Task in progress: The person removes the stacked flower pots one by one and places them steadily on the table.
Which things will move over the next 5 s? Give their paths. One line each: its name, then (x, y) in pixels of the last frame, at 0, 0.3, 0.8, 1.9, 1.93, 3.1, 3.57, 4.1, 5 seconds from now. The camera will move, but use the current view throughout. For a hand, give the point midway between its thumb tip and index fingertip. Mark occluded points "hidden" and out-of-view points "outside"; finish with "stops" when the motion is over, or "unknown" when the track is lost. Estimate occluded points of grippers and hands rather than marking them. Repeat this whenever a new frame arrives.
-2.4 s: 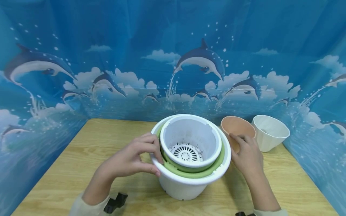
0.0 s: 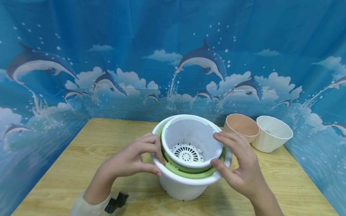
right hand: (213, 149) (208, 154) (201, 163) (200, 165) (200, 165) (200, 165) (199, 165) (197, 168) (194, 165)

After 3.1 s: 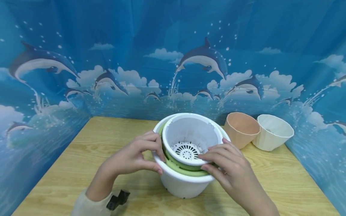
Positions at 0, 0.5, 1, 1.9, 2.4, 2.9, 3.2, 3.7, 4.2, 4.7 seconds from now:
small white flower pot with label: (192, 140) (192, 140) (193, 140) (192, 141) (192, 140) (193, 140) (193, 140) (193, 138) (196, 135) (199, 132)
right hand: (200, 163) (199, 163) (198, 166) (195, 163) (196, 163) (198, 162) (199, 161) (202, 157) (205, 153) (210, 151)

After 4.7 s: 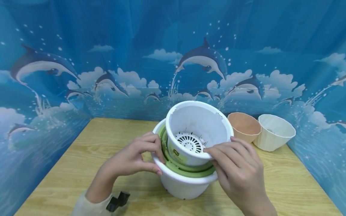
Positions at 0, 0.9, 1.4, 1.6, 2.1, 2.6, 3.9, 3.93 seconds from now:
small white flower pot with label: (197, 133) (204, 125) (209, 121) (211, 120) (216, 117) (219, 113) (229, 109) (230, 109)
right hand: (208, 152) (218, 151) (224, 149) (226, 147) (230, 144) (232, 141) (241, 135) (242, 135)

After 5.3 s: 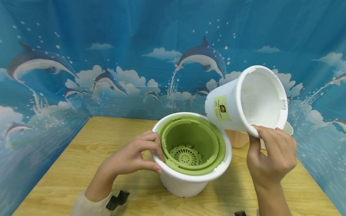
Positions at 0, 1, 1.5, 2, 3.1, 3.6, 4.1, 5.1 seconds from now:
small white flower pot with label: (247, 103) (246, 107) (239, 110) (229, 114) (217, 122) (215, 123) (214, 123) (212, 121)
medium green flower pot: (190, 145) (190, 145) (190, 145) (185, 147) (180, 149) stops
large white pot with green pot nested inside: (190, 157) (190, 157) (189, 158) (186, 160) (181, 162) stops
left hand: (161, 168) (161, 168) (159, 169) (154, 170) (147, 173) stops
right hand: (255, 128) (251, 125) (244, 126) (235, 129) (221, 135) (217, 137) (216, 139) (214, 139)

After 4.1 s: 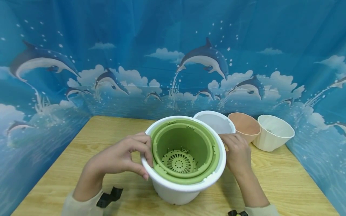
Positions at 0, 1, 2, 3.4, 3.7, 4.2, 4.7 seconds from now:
small white flower pot with label: (216, 124) (214, 122) (211, 119) stops
right hand: (218, 140) (215, 140) (215, 140) (186, 181) (184, 181) stops

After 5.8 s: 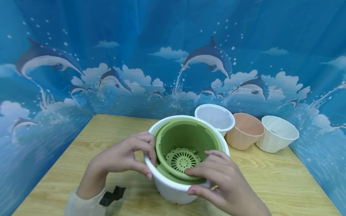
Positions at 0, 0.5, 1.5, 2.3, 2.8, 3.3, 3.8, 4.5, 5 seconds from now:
medium green flower pot: (187, 151) (191, 146) (192, 143) (199, 130) (206, 123) (218, 117) (226, 115) (236, 112) (244, 111)
right hand: (186, 183) (190, 173) (204, 161) (215, 155) (226, 151) (239, 149) (248, 145) (258, 140) (266, 136)

